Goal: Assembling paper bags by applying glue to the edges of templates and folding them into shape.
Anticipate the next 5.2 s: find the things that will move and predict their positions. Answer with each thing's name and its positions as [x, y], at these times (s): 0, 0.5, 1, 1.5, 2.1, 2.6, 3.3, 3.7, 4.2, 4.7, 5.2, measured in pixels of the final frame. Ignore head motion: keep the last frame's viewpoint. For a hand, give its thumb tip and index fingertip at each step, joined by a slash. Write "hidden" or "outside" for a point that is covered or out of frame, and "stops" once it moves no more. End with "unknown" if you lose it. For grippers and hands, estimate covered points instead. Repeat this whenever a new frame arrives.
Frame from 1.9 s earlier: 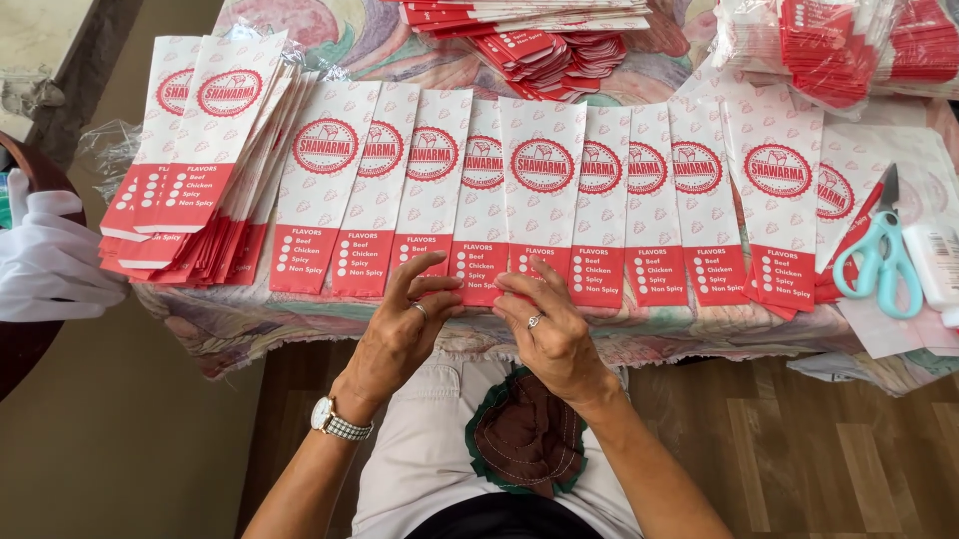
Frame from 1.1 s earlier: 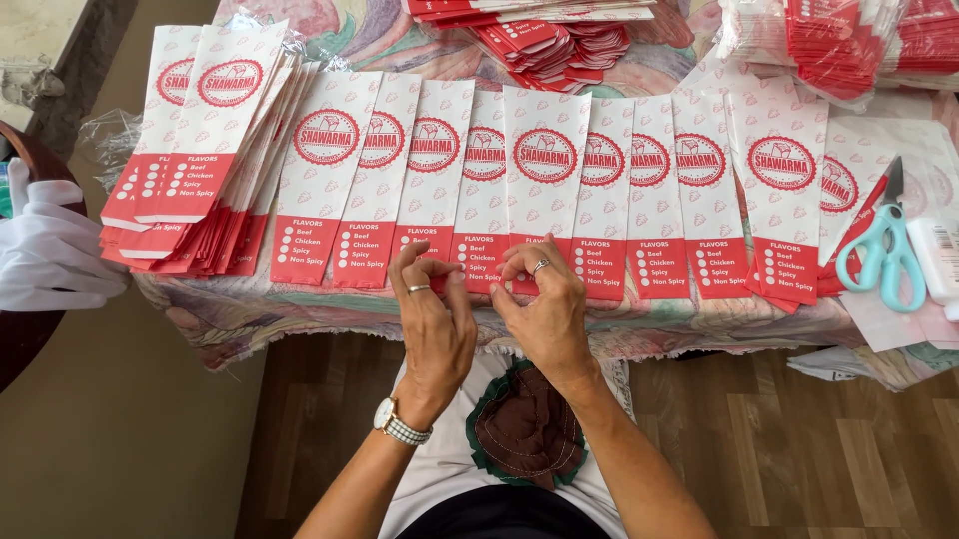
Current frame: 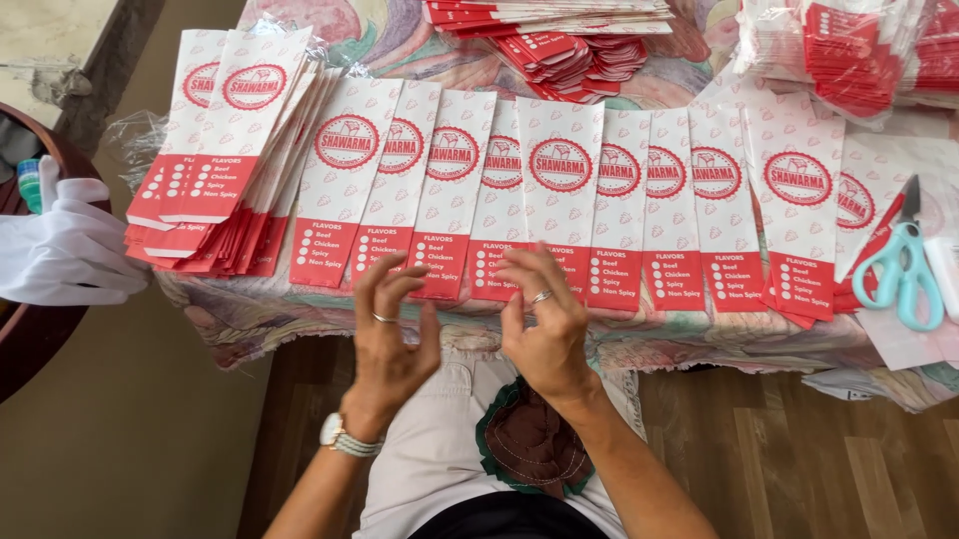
left hand: [428, 298]/[422, 283] [404, 298]/[408, 298] [411, 285]/[403, 293] [420, 284]/[382, 264] [397, 282]/[395, 272] [352, 292]/[344, 269] [346, 287]/[342, 290] [345, 279]/[338, 287] [366, 279]/[335, 274] [347, 276]/[314, 265] [262, 296]/[255, 270]
right hand: [515, 288]/[495, 273] [441, 304]/[444, 298] [444, 288]/[452, 298] [447, 288]/[455, 291] [454, 287]/[449, 283] [376, 300]/[372, 285] [376, 287]/[384, 294] [382, 279]/[392, 292] [383, 282]/[386, 280] [382, 288]/[391, 280] [378, 283]/[352, 267]

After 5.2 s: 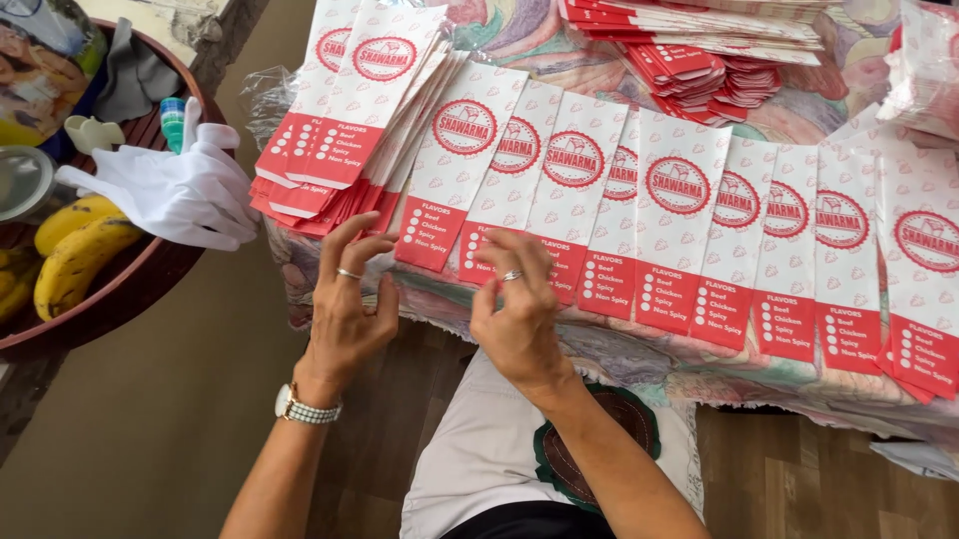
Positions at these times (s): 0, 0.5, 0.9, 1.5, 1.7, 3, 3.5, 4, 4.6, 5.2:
large bunch of red-and-white shawarma paper bags: [659, 222] [659, 222] [659, 222] [659, 222] [659, 222] [667, 224] [662, 225] [679, 225] [688, 229] [682, 258]
left hand: [386, 269]/[393, 243] [390, 262]/[392, 261] [398, 256]/[385, 260] [397, 247]/[379, 243] [398, 248]/[382, 248] [486, 208]/[466, 180] [626, 215]/[577, 158] [663, 215]/[606, 159] [698, 232]/[633, 173] [729, 249]/[655, 191]
right hand: [492, 274]/[476, 255] [429, 277]/[432, 271] [429, 261]/[435, 270] [428, 264]/[436, 256] [422, 263]/[439, 255] [581, 278]/[604, 257] [763, 311]/[802, 271] [765, 309]/[791, 277] [852, 325]/[890, 307] [769, 286]/[831, 276]

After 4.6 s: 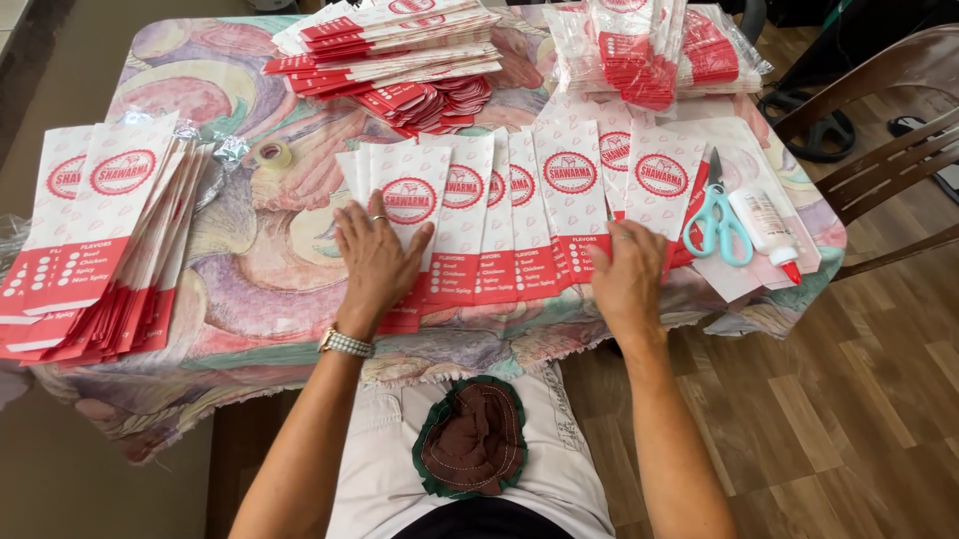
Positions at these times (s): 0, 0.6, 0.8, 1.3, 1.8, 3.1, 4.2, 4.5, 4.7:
large bunch of red-and-white shawarma paper bags: [479, 222] [484, 247] [478, 252] [488, 246] [495, 202] [411, 203] [444, 233] [449, 246] [450, 247]
left hand: [435, 225]/[375, 196] [467, 229]/[404, 204] [467, 249]/[406, 208] [475, 239]/[427, 217] [444, 178]/[420, 207] [362, 192]/[393, 176] [398, 259]/[339, 199] stops
right hand: [590, 250]/[607, 227] [514, 245]/[563, 220] [497, 266]/[514, 234] [491, 262]/[505, 205] [492, 215]/[497, 152] [486, 282]/[570, 194] [543, 243]/[577, 194] [573, 236]/[581, 219] [592, 236]/[598, 218]

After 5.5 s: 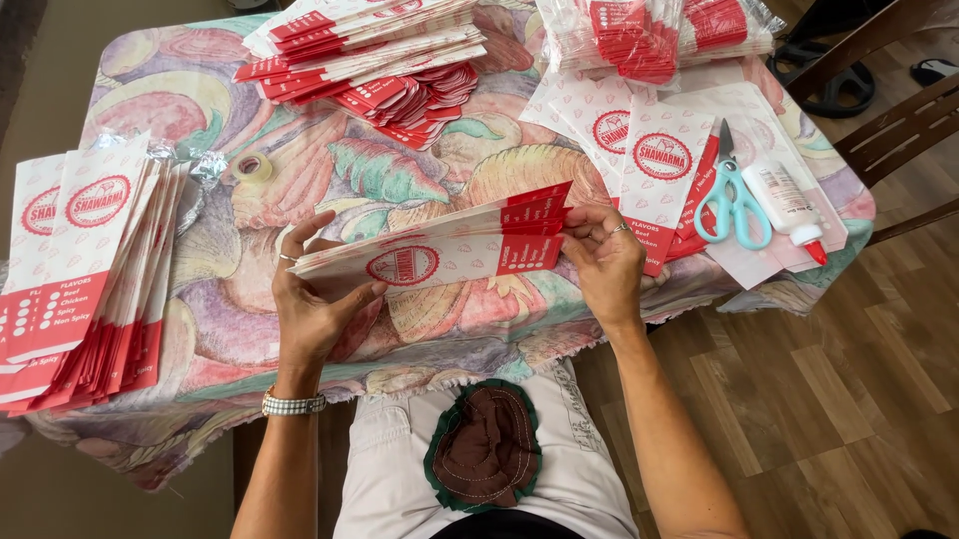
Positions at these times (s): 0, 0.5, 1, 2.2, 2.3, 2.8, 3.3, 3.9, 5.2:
large bunch of red-and-white shawarma paper bags: [437, 246] [444, 253] [443, 261] [447, 260] [447, 260] [441, 265] [445, 262] [441, 264] [431, 252]
right hand: [561, 233]/[572, 212] [555, 248]/[569, 232] [557, 257]/[577, 222] [588, 227]/[584, 226] [587, 227]/[584, 227] [575, 249]/[579, 251] [593, 220]/[585, 213] [584, 237]/[583, 227] [560, 280]/[568, 199]

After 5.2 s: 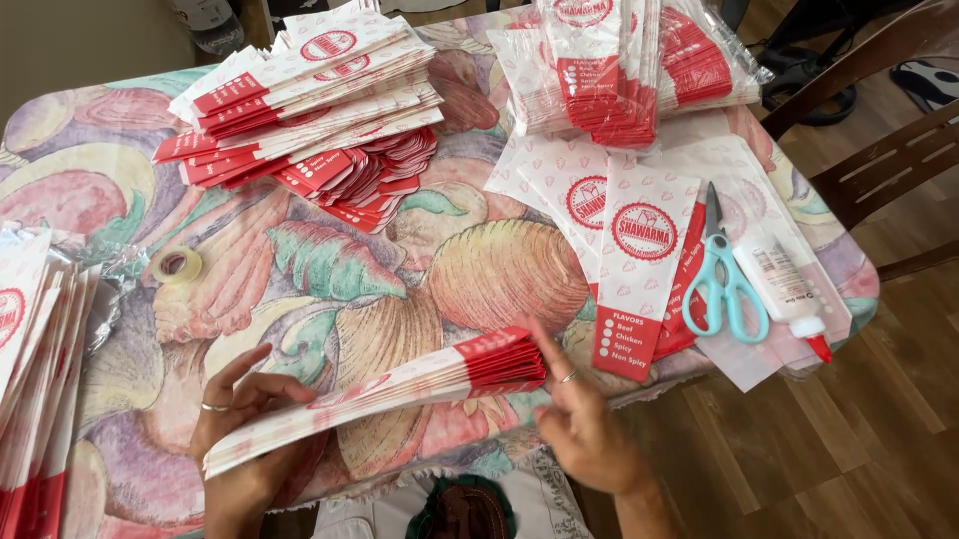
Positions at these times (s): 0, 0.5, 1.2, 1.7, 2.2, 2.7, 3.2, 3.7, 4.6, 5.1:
large bunch of red-and-white shawarma paper bags: [382, 392] [368, 389] [368, 428] [370, 462] hidden hidden outside outside [66, 238] [81, 119]
left hand: [317, 421]/[266, 348] [310, 422]/[246, 366] [314, 418]/[258, 366] [234, 486]/[93, 398] outside outside outside outside [144, 313]/[67, 300] [72, 184]/[58, 164]
right hand: [535, 408]/[540, 318] [519, 379]/[533, 301] [505, 407]/[539, 320] [552, 381]/[548, 368] outside/[570, 507] outside/[523, 460] outside outside/[391, 507] [351, 407]/[363, 340] [667, 282]/[679, 272]

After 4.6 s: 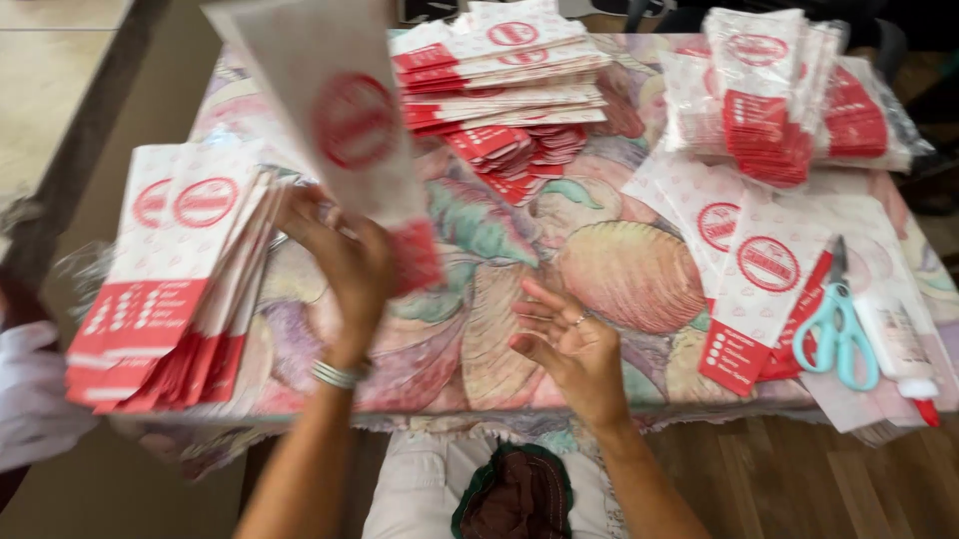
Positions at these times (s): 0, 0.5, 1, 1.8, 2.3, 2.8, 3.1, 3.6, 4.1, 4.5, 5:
large bunch of red-and-white shawarma paper bags: [352, 142] [301, 51] [321, 58] [502, 249] stops
small bunch of red-and-white shawarma paper bags: [757, 277] [757, 277] [751, 273] [677, 301] [702, 306] [531, 274] [512, 289] [548, 307] [537, 306] [546, 287] [635, 167]
single red-and-white shawarma paper bag: hidden hidden hidden hidden hidden hidden hidden [329, 287] [220, 354] [227, 356] [324, 255]
left hand: [347, 220]/[309, 193] [273, 104]/[265, 84] [341, 140]/[324, 71] [647, 344]/[615, 282] [665, 357]/[622, 299] [534, 303]/[503, 282] [532, 307]/[482, 272] [446, 329]/[394, 277] [389, 336]/[342, 274] [267, 350]/[273, 299] [341, 306]/[306, 277]
right hand: [512, 338]/[529, 286] [796, 308]/[809, 302] [760, 310]/[805, 273] [690, 299]/[736, 281] [706, 332]/[737, 286] [665, 302]/[659, 294] [641, 372]/[678, 284] [622, 338]/[650, 318] [621, 328]/[667, 281] [635, 317]/[668, 290] [716, 269]/[776, 237]

